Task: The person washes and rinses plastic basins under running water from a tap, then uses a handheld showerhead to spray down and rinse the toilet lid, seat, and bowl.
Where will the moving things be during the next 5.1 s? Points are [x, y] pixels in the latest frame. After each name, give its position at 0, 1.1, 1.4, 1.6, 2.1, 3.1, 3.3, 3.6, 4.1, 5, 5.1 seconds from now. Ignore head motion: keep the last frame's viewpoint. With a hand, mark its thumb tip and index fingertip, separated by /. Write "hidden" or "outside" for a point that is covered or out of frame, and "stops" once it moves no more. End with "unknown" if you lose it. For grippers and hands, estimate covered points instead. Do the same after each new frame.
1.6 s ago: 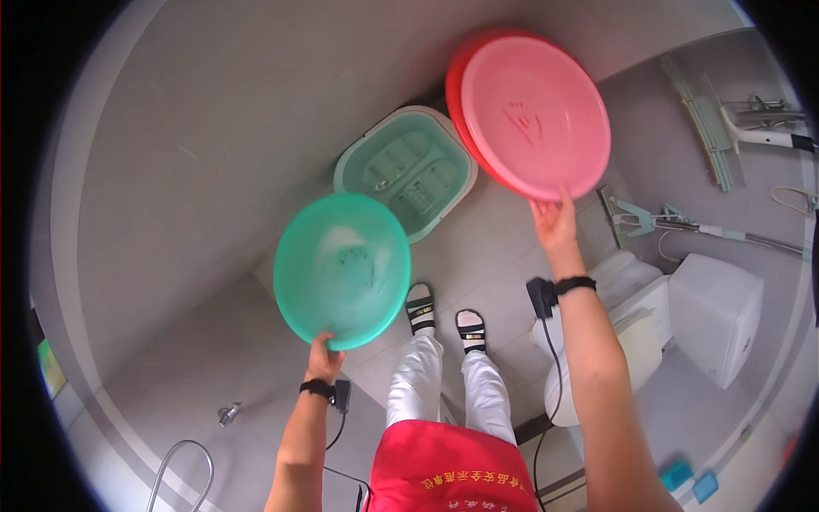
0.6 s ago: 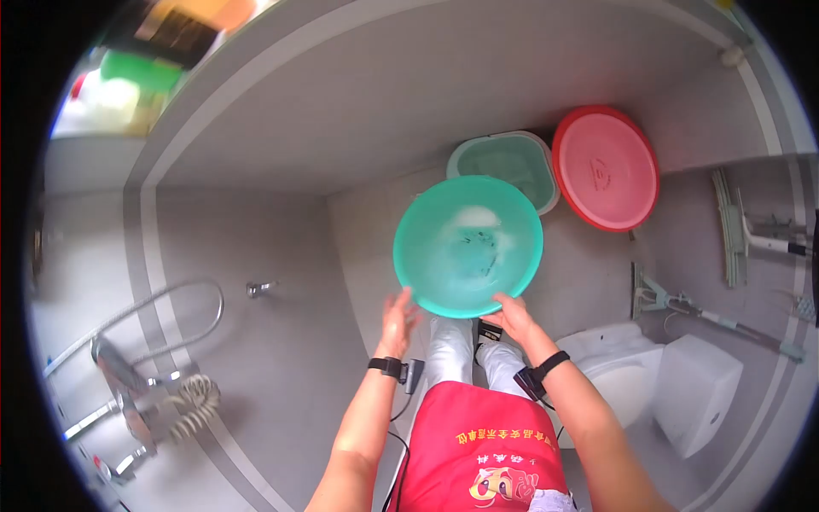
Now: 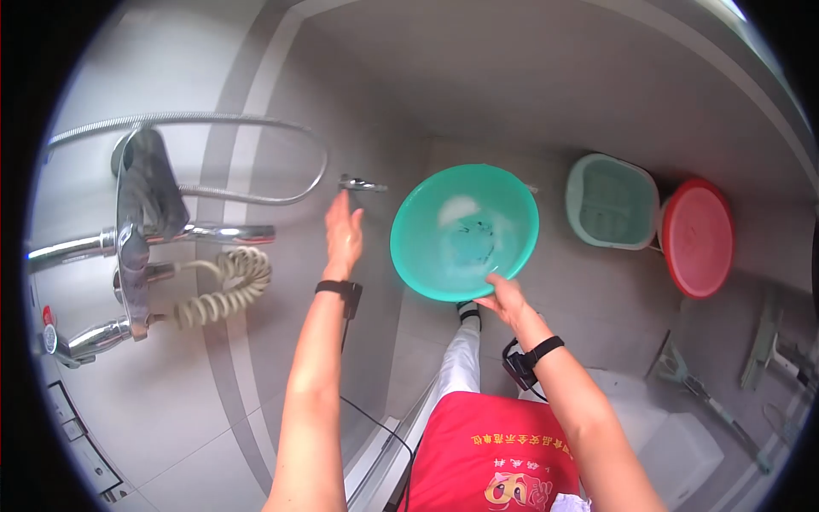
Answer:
green plastic basin: [465, 232] [424, 222] [428, 220] [434, 214] [433, 198] [498, 183] [502, 171] [446, 213] [429, 222] [435, 227] [431, 220]
small chrome tap handle: [351, 183] [361, 182] [362, 178] [360, 174] [362, 181] [361, 181] [361, 181] [358, 174] [357, 170] stops
left hand: [359, 213]/[342, 191] [356, 170]/[353, 177] [356, 171]/[351, 178] [356, 177]/[353, 176] [358, 185]/[361, 180] [356, 185]/[357, 181] [358, 184]/[359, 182] [357, 178]/[354, 178] stops
right hand: [484, 277]/[480, 272] [452, 260]/[460, 247] [457, 252]/[458, 246] [470, 249]/[466, 250] [466, 249]/[467, 244] [510, 202]/[519, 166] [510, 206]/[509, 172] [474, 232]/[489, 213] [458, 242]/[476, 224] [480, 258]/[478, 254] [475, 254]/[474, 247]

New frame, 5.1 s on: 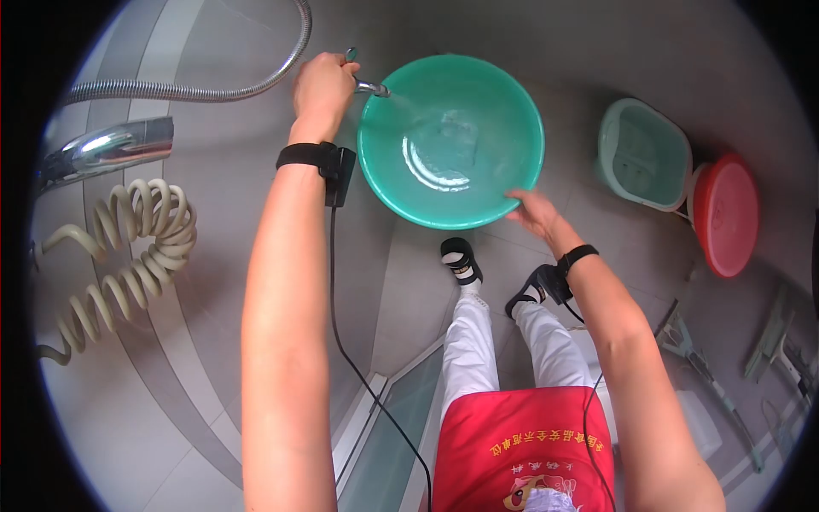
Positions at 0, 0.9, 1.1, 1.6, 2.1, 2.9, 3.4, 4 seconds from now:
green plastic basin: [450, 142] [490, 112] [521, 126] [497, 140] [591, 166] [653, 166] stops
small chrome tap handle: [351, 58] [358, 79] [357, 81] [355, 80] [356, 80] [350, 82] [279, 118] [279, 118]
left hand: [351, 67]/[352, 67] [350, 80]/[355, 73] [350, 79]/[354, 72] [350, 82]/[354, 73] [353, 81]/[355, 74] [350, 81]/[355, 74] [274, 117]/[283, 68] [400, 214]/[382, 184]
right hand: [508, 190]/[503, 182] [536, 160]/[542, 143] [563, 166]/[569, 150] [521, 144]/[541, 129] [592, 191]/[611, 164] [601, 219]/[604, 212] [655, 354]/[655, 345] outside/[627, 511]

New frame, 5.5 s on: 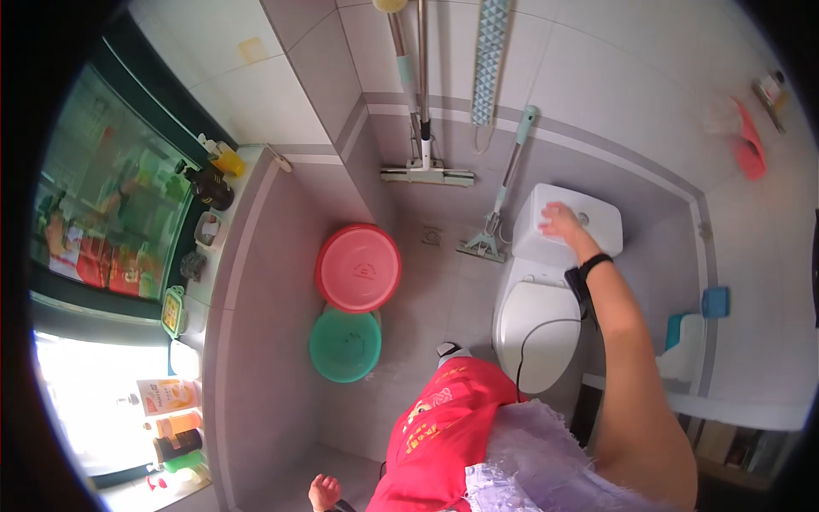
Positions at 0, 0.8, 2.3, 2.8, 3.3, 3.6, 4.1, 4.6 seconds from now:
long floor squeegee with black grip: [424, 83] [424, 83] hidden hidden [404, 48] [412, 101] [261, 323] [278, 445]
left hand: [313, 475]/[318, 472] [332, 498]/[335, 497] unknown
right hand: [543, 212]/[545, 204] [504, 140]/[513, 140] unknown

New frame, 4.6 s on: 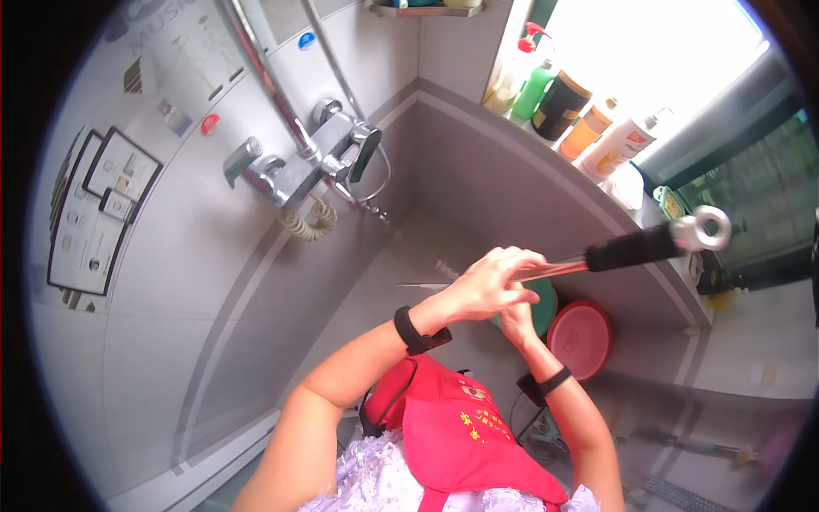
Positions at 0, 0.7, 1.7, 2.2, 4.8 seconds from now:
long floor squeegee with black grip: [544, 270] [456, 235] [461, 221] stops
left hand: [533, 292]/[540, 263] [474, 225]/[469, 225] [376, 254]/[374, 264] [494, 295]/[488, 299] unknown
right hand: [496, 284]/[499, 263] [520, 460]/[516, 459] [429, 499]/[422, 498] [355, 497]/[351, 493] unknown

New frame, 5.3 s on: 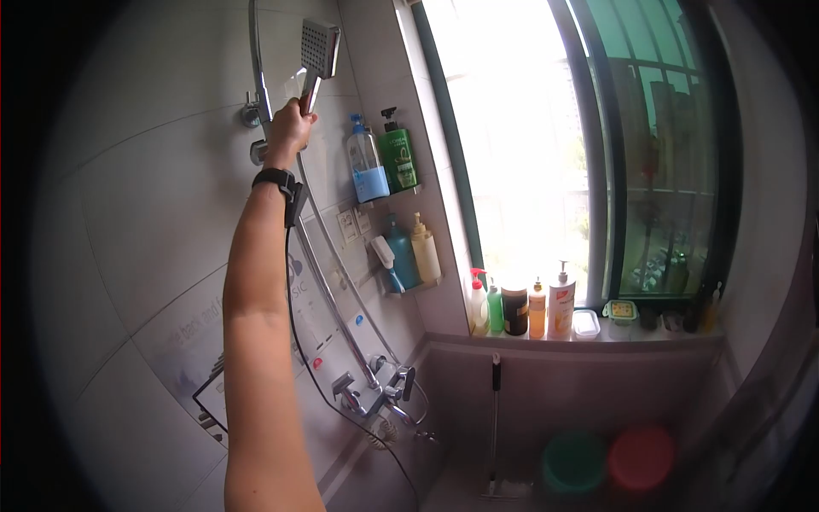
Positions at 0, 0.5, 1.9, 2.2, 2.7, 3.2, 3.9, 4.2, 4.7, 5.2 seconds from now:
chrome handheld showerhead: [311, 63] [304, 53] [658, 501] outside outside hidden hidden hidden hidden hidden

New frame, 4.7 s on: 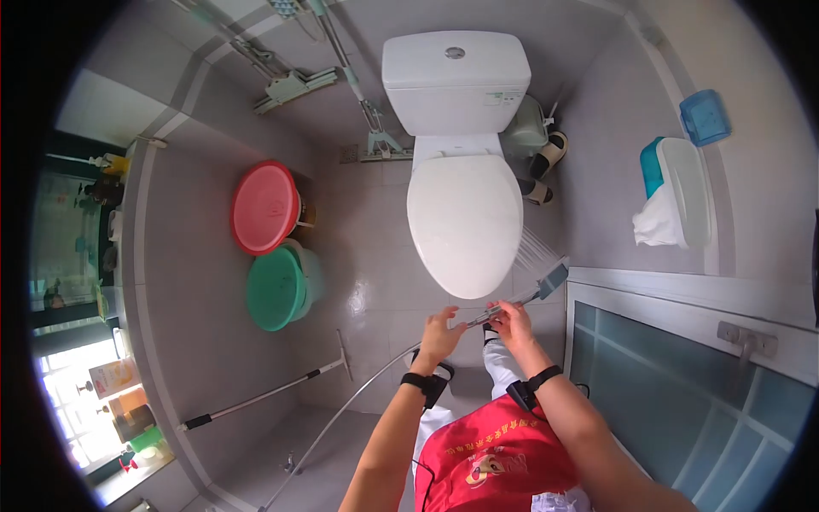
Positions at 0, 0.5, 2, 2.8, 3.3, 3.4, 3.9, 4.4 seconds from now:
chrome handheld showerhead: [540, 291] [552, 269] [511, 231] [521, 283] [521, 287] [523, 283] [535, 261] [543, 246]
left hand: [463, 323]/[456, 311] [456, 285]/[444, 272] [435, 212]/[421, 196] [445, 249]/[426, 237] [477, 282]/[469, 263] [482, 285]/[481, 266] [497, 287]/[511, 274] [516, 252]/[525, 243]
right hand: [501, 302]/[503, 302] [524, 288]/[530, 286] [493, 262]/[496, 258] [500, 308]/[502, 304] [500, 310]/[503, 308] [501, 308]/[504, 305] [517, 284]/[520, 284] [525, 265]/[527, 266]

